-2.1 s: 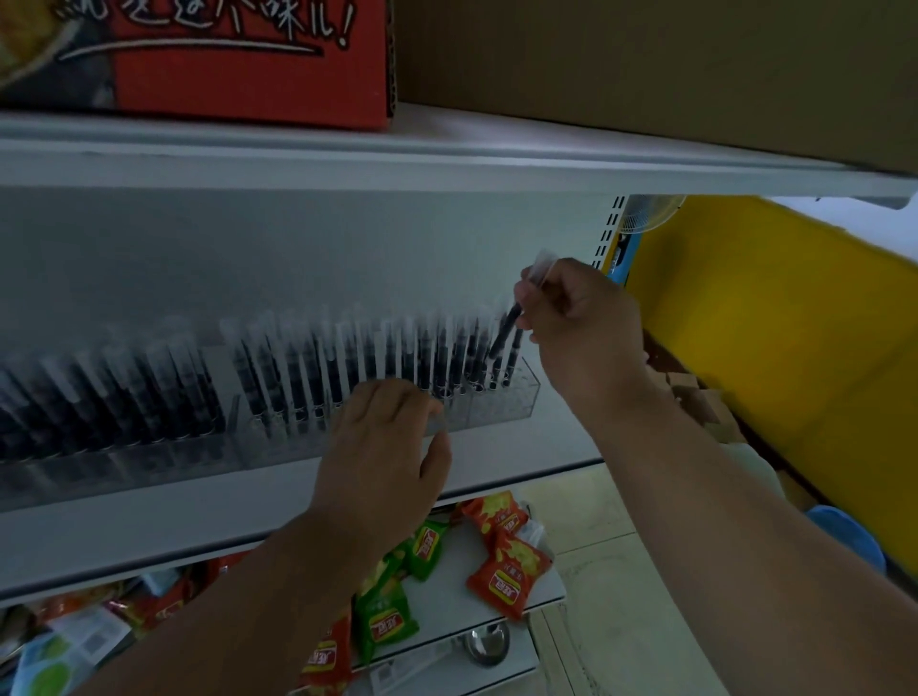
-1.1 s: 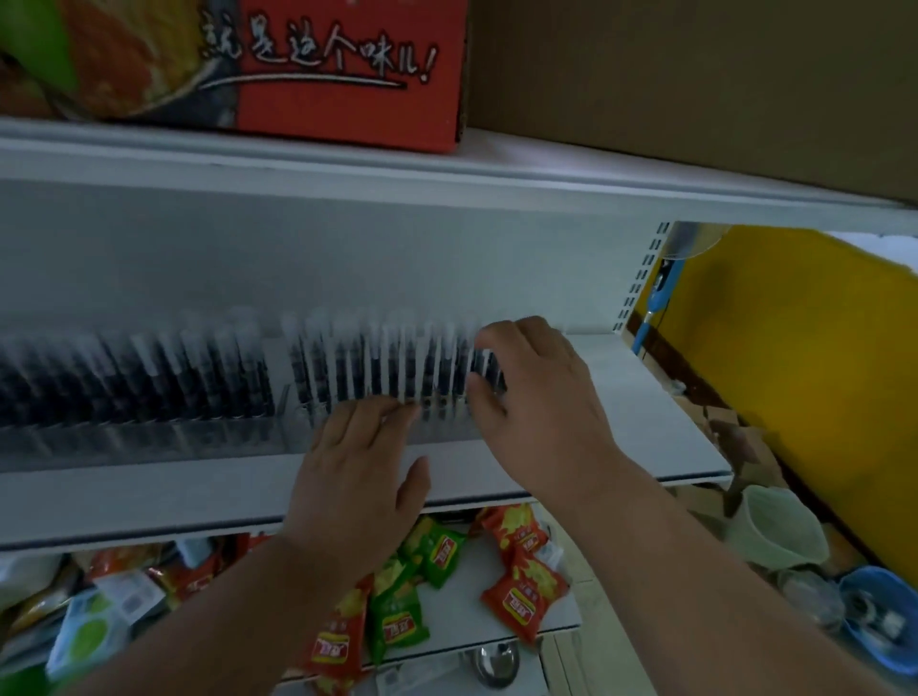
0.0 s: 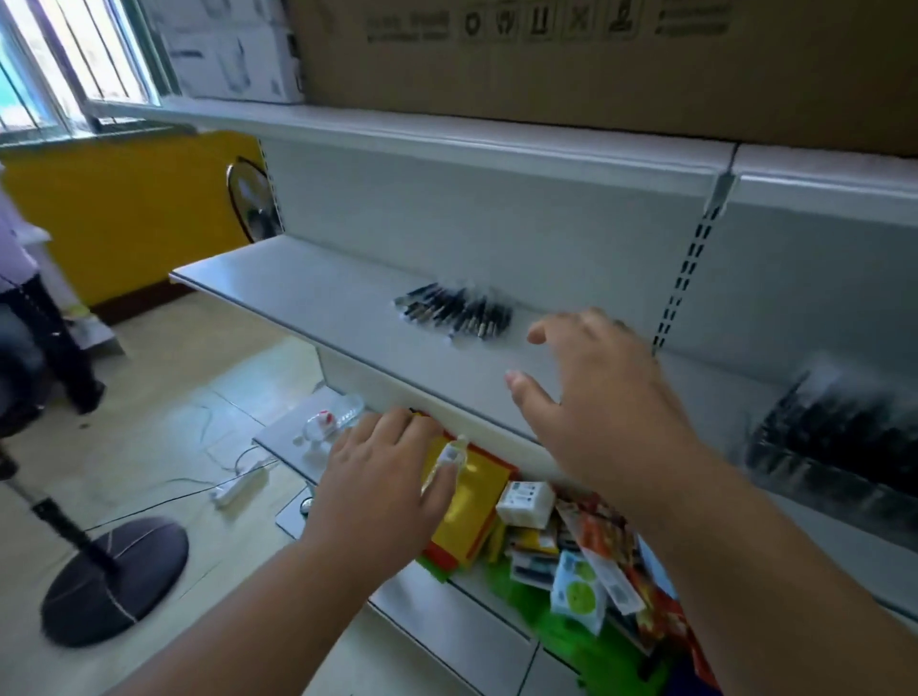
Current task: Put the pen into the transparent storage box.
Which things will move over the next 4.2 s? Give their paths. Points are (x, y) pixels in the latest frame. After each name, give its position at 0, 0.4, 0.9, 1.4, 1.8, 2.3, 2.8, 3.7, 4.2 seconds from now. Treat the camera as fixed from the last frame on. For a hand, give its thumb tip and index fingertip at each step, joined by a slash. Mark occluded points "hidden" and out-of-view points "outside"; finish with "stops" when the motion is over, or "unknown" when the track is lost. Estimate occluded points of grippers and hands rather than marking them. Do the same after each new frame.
black pen with clear cap: hidden hidden hidden hidden hidden (458, 297) (456, 272) outside hidden
black pen with clear cap: hidden hidden hidden hidden (419, 283) (397, 247) (397, 263) (814, 623) outside
black pen with clear cap: hidden hidden hidden hidden hidden (390, 247) (387, 266) (778, 604) outside
left hand: (451, 461)/(439, 441) (403, 354)/(398, 350) (400, 303)/(403, 300) (410, 303)/(411, 290) (406, 293)/(398, 296) (376, 269)/(368, 281) (374, 295)/(382, 292) (734, 654)/(752, 668) outside
right hand: (510, 366)/(525, 333) (417, 289)/(435, 270) (409, 271)/(429, 264) (416, 267)/(439, 262) (432, 269)/(452, 268) (445, 317)/(448, 321) (445, 305)/(439, 301) outside outside

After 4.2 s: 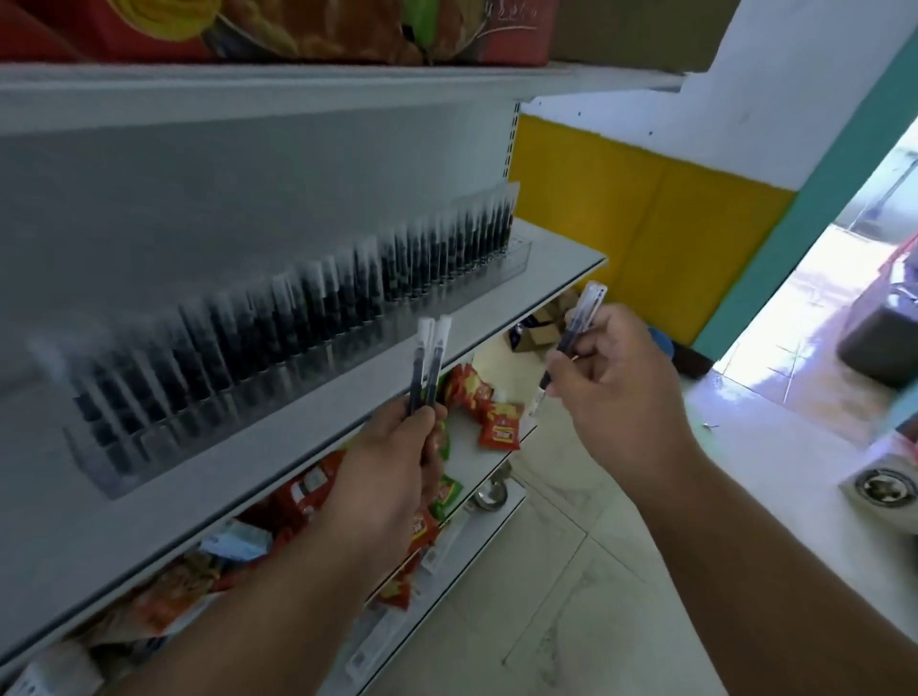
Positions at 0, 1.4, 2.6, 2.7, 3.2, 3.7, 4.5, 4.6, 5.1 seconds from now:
black pen with clear cap: (568, 343) (531, 184) hidden hidden hidden hidden hidden hidden hidden
black pen with clear cap: (435, 372) (502, 270) (528, 244) (531, 237) (547, 180) (530, 197) hidden hidden hidden
black pen with clear cap: (417, 373) (495, 273) (516, 253) (514, 252) (494, 266) (493, 279) (499, 257) (488, 260) (425, 234)
left hand: (429, 409)/(441, 417) (505, 300)/(521, 301) (523, 273)/(535, 275) (518, 272)/(533, 272) (503, 287)/(518, 291) (501, 300)/(516, 302) (501, 277)/(516, 284) (488, 284)/(506, 295) (418, 329)/(391, 317)
right hand: (549, 346)/(563, 346) (535, 172)/(540, 177) (526, 229)/(531, 240) (529, 219)/(533, 231) (550, 159)/(549, 168) (529, 168)/(530, 179) (503, 235)/(505, 252) (492, 240)/(495, 256) (427, 205)/(429, 217)

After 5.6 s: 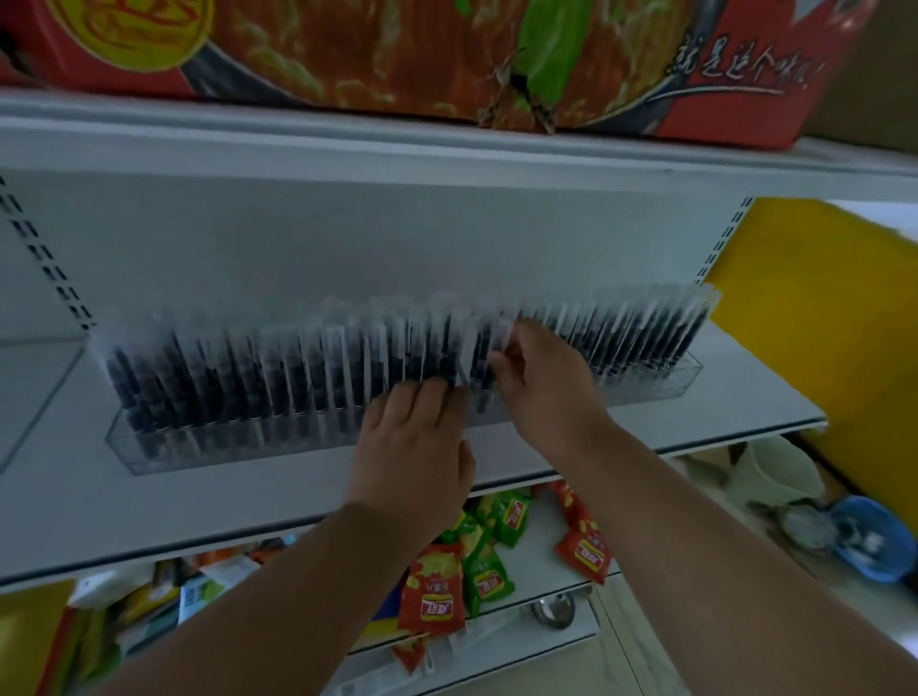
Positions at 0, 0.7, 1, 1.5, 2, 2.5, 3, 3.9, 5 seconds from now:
left hand: (460, 447)/(449, 400) (303, 611)/(292, 572) outside outside outside outside outside outside outside
right hand: (493, 347)/(513, 363) (351, 507)/(358, 453) outside/(40, 575) unknown

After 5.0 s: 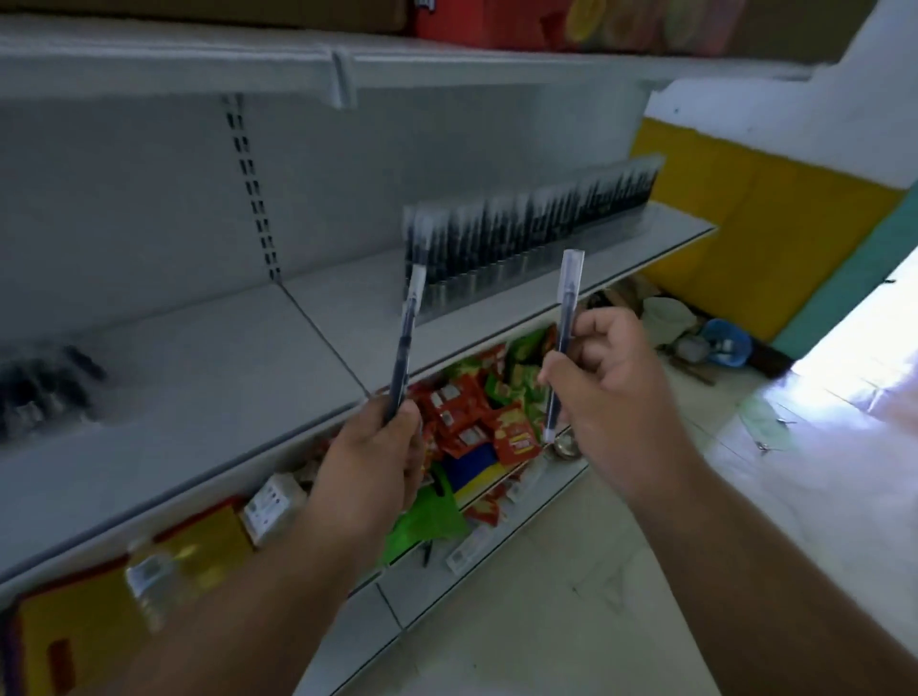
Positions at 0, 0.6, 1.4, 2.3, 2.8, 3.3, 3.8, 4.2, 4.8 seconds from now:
black pen with clear cap: (562, 342) (711, 279) (632, 175) hidden hidden hidden hidden hidden hidden
black pen with clear cap: (404, 344) (591, 265) (603, 214) (614, 207) (612, 183) hidden hidden hidden hidden
black pen with clear cap: (399, 367) (585, 282) (603, 226) (606, 222) (595, 221) (596, 217) (638, 173) (613, 192) hidden
left hand: (408, 403)/(411, 431) (585, 308)/(590, 329) (612, 252)/(623, 263) (615, 241)/(623, 253) (603, 243)/(612, 254) (605, 240)/(611, 254) (613, 227)/(606, 238) (605, 245)/(583, 241) (602, 251)/(582, 239)
right hand: (545, 350)/(560, 333) (710, 265)/(707, 269) (633, 167)/(636, 174) (611, 178)/(621, 199) (611, 168)/(614, 179) (612, 186)/(611, 202) (645, 148)/(641, 156) (608, 175)/(607, 186) (621, 197)/(623, 193)

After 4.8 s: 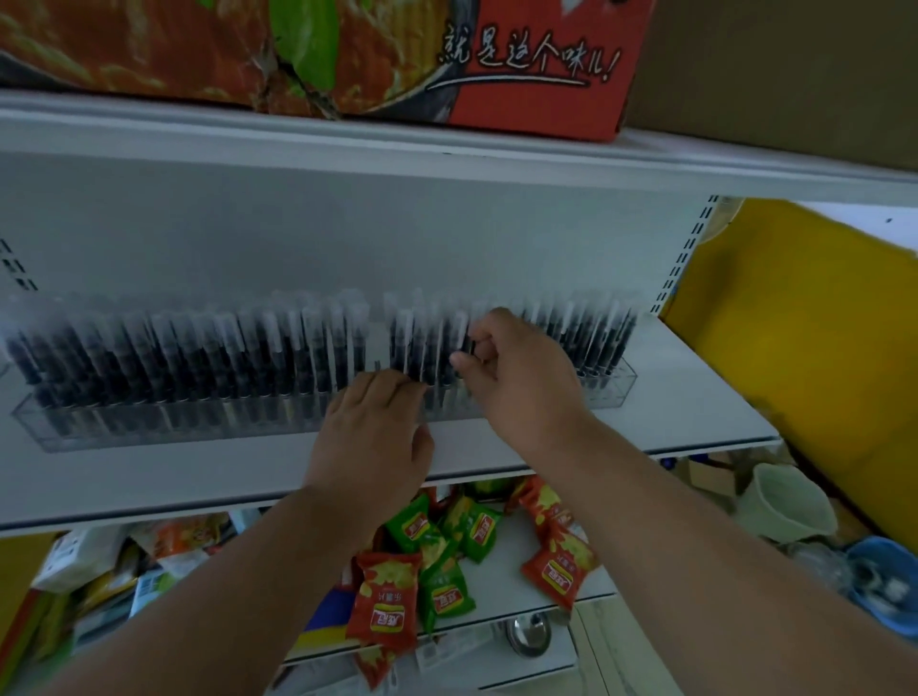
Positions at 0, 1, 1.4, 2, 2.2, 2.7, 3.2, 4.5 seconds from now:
left hand: (418, 427)/(413, 395) outside outside outside outside outside outside outside
right hand: (455, 353)/(475, 345) outside outside outside outside outside outside outside

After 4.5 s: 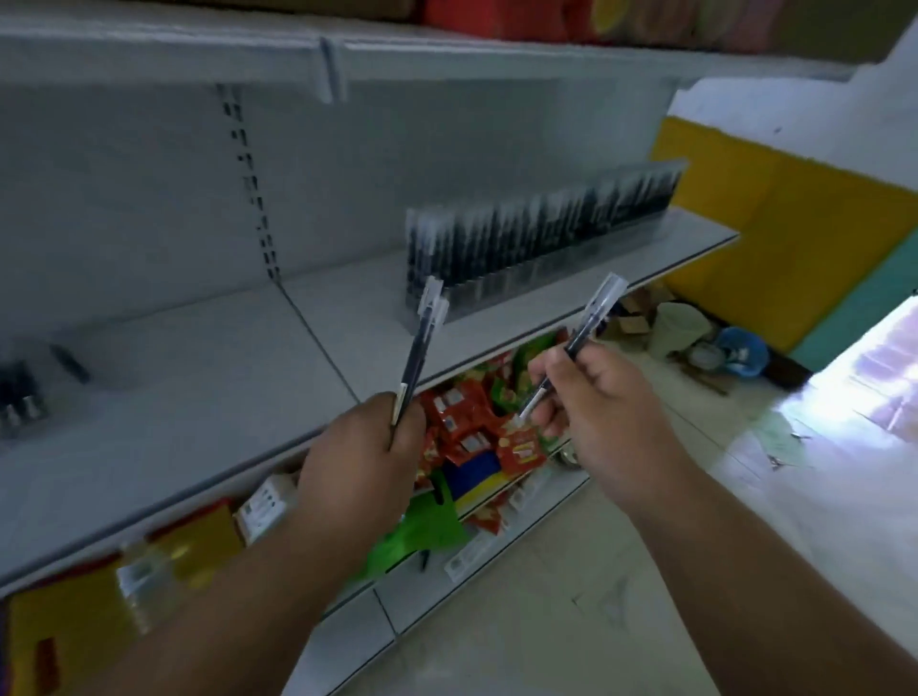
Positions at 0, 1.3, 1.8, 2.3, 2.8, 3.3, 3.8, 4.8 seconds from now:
black pen with clear cap: (575, 344) (658, 177) (636, 200) hidden hidden hidden hidden hidden
black pen with clear cap: (420, 359) (623, 232) (631, 223) (660, 208) (654, 185) (652, 180) (633, 205) hidden
black pen with clear cap: (415, 350) (618, 229) (627, 220) (650, 209) (629, 215) (628, 220) (629, 219) (662, 184)
left hand: (415, 398)/(410, 441) (625, 261)/(634, 282) (636, 256)/(649, 272) (657, 245)/(664, 266) (640, 249)/(649, 270) (638, 253)/(648, 273) (639, 251)/(647, 273) (639, 255)/(609, 242)
right hand: (552, 347)/(532, 374) (656, 163)/(674, 169) (630, 200)/(647, 205) (663, 193)/(672, 204) (653, 168)/(662, 179) (649, 168)/(660, 176) (630, 210)/(640, 214) (663, 167)/(669, 169)

